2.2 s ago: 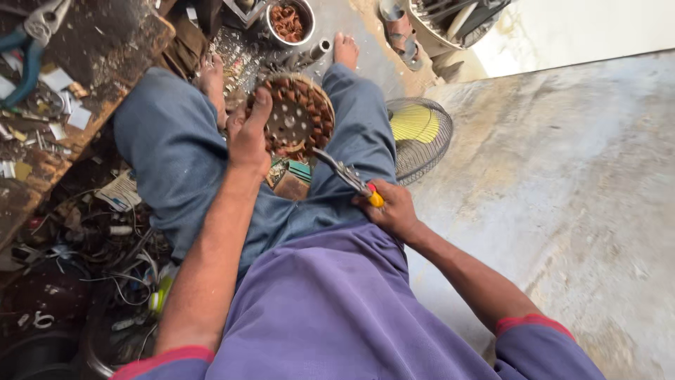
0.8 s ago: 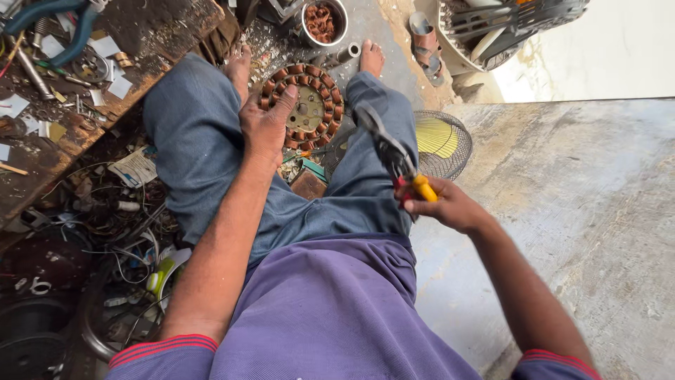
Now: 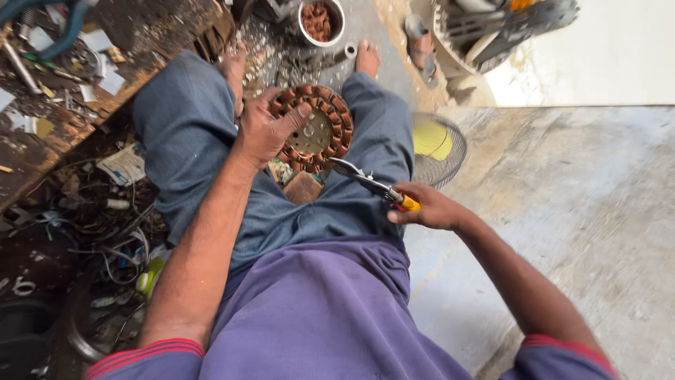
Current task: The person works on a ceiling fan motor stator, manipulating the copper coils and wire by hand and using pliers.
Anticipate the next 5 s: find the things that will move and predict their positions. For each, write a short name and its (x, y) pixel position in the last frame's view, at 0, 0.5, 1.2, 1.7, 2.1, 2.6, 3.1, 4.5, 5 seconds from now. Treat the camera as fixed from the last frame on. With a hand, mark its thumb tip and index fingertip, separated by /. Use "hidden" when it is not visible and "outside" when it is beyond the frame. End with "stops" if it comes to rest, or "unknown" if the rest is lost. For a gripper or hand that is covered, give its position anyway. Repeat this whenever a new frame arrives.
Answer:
round fan stator with copper coils: (309, 128) (294, 122) (298, 110) (285, 96) (291, 102) (290, 104) (302, 112) (296, 121) (296, 136)
snips with red and yellow handles: (380, 188) (361, 178) (388, 165) (382, 155) (378, 170) (375, 170) (362, 175) (381, 175) (361, 185)
left hand: (308, 108)/(302, 99) (296, 101)/(282, 96) (289, 116)/(289, 95) (274, 86)/(267, 70) (279, 88)/(275, 83) (278, 85)/(278, 85) (274, 84)/(286, 96) (290, 89)/(290, 92) (277, 87)/(262, 72)
right hand: (388, 220)/(393, 206) (369, 204)/(381, 194) (383, 186)/(399, 178) (387, 193)/(388, 193) (393, 211)/(387, 204) (391, 210)/(385, 205) (365, 204)/(373, 193) (402, 212)/(397, 203) (364, 193)/(375, 188)

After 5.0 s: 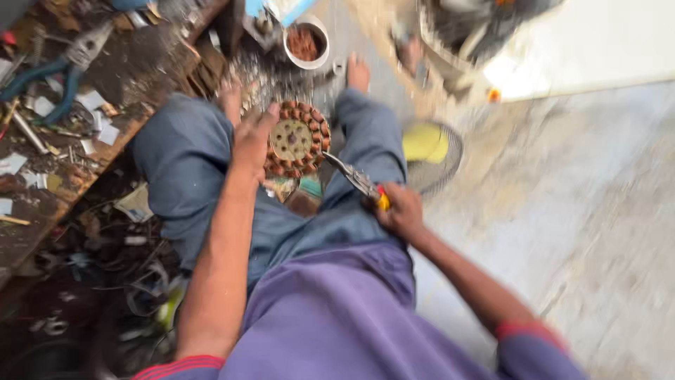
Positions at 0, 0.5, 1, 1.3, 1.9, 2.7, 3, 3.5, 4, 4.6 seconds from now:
round fan stator with copper coils: (292, 138) (282, 113) (282, 110) (290, 120) (285, 113) (299, 125) (275, 110) (279, 105) (286, 110) (287, 121)
snips with red and yellow handles: (361, 183) (397, 147) (375, 178) (369, 169) (370, 170) (362, 173) (405, 131) (382, 164) (369, 174) (355, 170)
left hand: (270, 91)/(255, 78) (267, 112)/(263, 90) (266, 90)/(261, 82) (278, 98)/(273, 90) (272, 93)/(270, 86) (279, 92)/(272, 103) (269, 99)/(255, 79) (272, 95)/(256, 75) (280, 95)/(270, 78) (276, 92)/(259, 88)
right hand: (365, 191)/(375, 185) (391, 181)/(394, 184) (395, 217)/(388, 204) (387, 207)/(383, 201) (390, 213)/(386, 209) (362, 193)/(372, 184) (395, 165)/(400, 168) (397, 212)/(389, 197) (388, 217)/(382, 207) (365, 181)/(372, 178)

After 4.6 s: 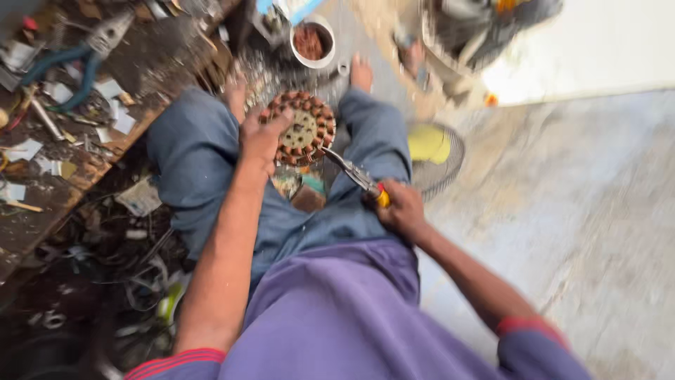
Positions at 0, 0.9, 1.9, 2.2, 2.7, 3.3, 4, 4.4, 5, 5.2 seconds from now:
round fan stator with copper coils: (297, 129) (297, 111) (306, 114) (300, 122) (295, 119) (307, 135) (305, 126) (312, 132) (286, 96) (289, 97)
snips with red and yellow handles: (361, 178) (383, 174) (365, 177) (388, 174) (383, 184) (377, 190) (368, 181) (381, 169) (380, 167) (371, 179)
left hand: (290, 100)/(272, 96) (289, 104)/(267, 85) (301, 105)/(288, 98) (286, 102)/(280, 94) (291, 102)/(282, 94) (308, 117)/(293, 108) (305, 117)/(276, 81) (310, 116)/(308, 109) (278, 105)/(268, 83) (282, 104)/(275, 89)
right hand: (370, 190)/(376, 186) (396, 220)/(391, 208) (368, 201)/(381, 192) (383, 194)/(400, 188) (400, 224)/(394, 216) (394, 222)/(388, 208) (377, 215)/(386, 201) (376, 186)/(392, 187) (387, 213)/(383, 205) (383, 225)/(376, 206)

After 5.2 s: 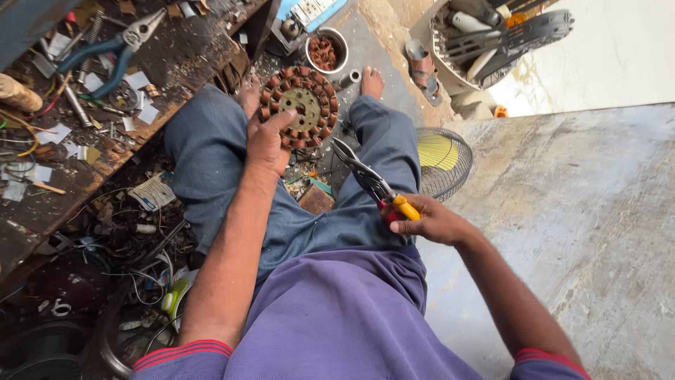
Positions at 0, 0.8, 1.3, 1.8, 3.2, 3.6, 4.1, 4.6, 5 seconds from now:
round fan stator with copper coils: (298, 108) (317, 132) (312, 131) (322, 129) (326, 148) (319, 133) (319, 137) (315, 139) (328, 146)
snips with red and yellow handles: (378, 186) (379, 195) (364, 190) (374, 184) (383, 198) (375, 186) (374, 190) (368, 191) (384, 188)
left hand: (292, 115)/(285, 100) (306, 127)/(305, 118) (296, 114)/(294, 113) (302, 110)/(308, 103) (316, 122)/(320, 124) (302, 104)/(307, 112) (303, 113)/(309, 112) (300, 110)/(304, 123) (315, 117)/(325, 123)
right hand: (391, 230)/(383, 212) (398, 229)/(388, 205) (372, 210)/(379, 206) (374, 206)/(385, 207) (401, 231)/(397, 211) (383, 204)/(394, 197) (387, 221)/(393, 211) (373, 211)/(387, 206) (381, 196)/(393, 196)

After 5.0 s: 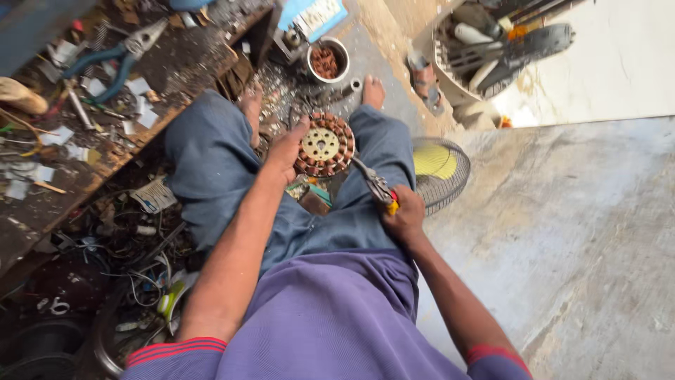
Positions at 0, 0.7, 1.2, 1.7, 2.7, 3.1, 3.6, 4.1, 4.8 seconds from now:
round fan stator with copper coils: (321, 145) (291, 118) (304, 125) (301, 120) (307, 129) (314, 127) (301, 128) (303, 130) (309, 135)
snips with red and yellow handles: (379, 187) (401, 169) (376, 183) (378, 185) (363, 182) (367, 193) (386, 169) (385, 186) (376, 187)
left hand: (307, 116)/(318, 122) (288, 122)/(266, 92) (299, 116)/(294, 109) (294, 114)/(289, 104) (287, 106)/(287, 104) (287, 100)/(303, 103) (278, 101)/(288, 102) (286, 102)/(288, 116) (299, 108)/(292, 119)
right hand: (376, 195)/(388, 195) (401, 203)/(405, 200) (392, 223)/(389, 214) (397, 226)/(393, 216) (367, 211)/(377, 200) (382, 225)/(383, 218) (393, 216)/(387, 201) (404, 227)/(399, 217) (394, 227)/(387, 217)

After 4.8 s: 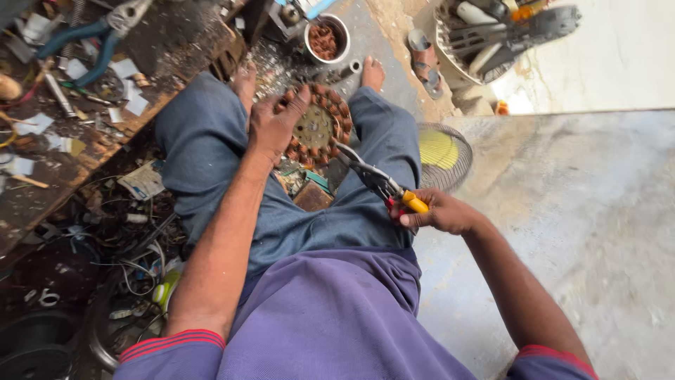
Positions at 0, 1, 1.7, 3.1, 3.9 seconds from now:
round fan stator with copper coils: (314, 126) (312, 125) (318, 117) (302, 108) (306, 114)
snips with red and yellow handles: (383, 184) (367, 181) (369, 183) (378, 176) (377, 179)
left hand: (305, 97)/(296, 108) (305, 97)/(307, 100) (303, 110)/(314, 97) (289, 89)/(284, 91) (294, 91)/(292, 91)
right hand: (400, 225)/(393, 214) (373, 208)/(381, 200) (376, 215)/(389, 202) (391, 222)/(390, 214) (392, 221)/(390, 217)

